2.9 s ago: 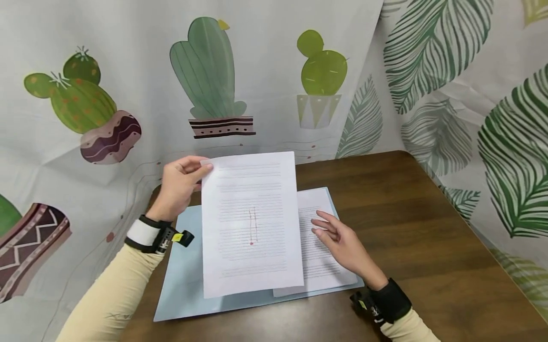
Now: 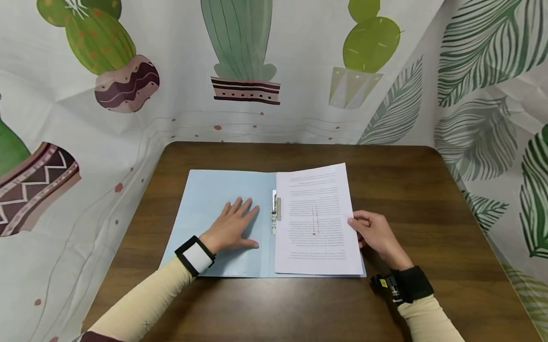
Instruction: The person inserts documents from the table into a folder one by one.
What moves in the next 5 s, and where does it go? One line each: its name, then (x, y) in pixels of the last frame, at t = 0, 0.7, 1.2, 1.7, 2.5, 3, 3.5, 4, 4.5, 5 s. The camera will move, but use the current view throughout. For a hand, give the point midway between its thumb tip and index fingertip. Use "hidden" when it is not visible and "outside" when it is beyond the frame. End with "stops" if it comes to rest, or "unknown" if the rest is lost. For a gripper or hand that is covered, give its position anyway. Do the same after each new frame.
right hand: (345, 218) (342, 217) (344, 214) (331, 226) stops

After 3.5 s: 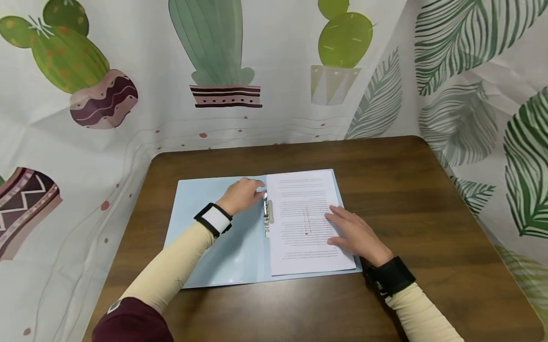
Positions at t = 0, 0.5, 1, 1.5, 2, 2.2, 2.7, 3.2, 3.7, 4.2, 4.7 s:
left hand: (260, 192) (263, 195) (263, 195) (260, 214) (260, 223) stops

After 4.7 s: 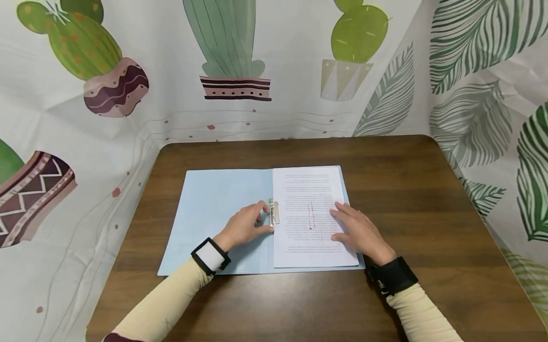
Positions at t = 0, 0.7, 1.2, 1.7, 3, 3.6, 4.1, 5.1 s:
light blue folder: (264, 219) (264, 219) (264, 218) (269, 219) (309, 215) (307, 217) stops
left hand: (265, 220) (185, 207) (172, 202) (187, 175) (297, 210) (299, 216) unknown

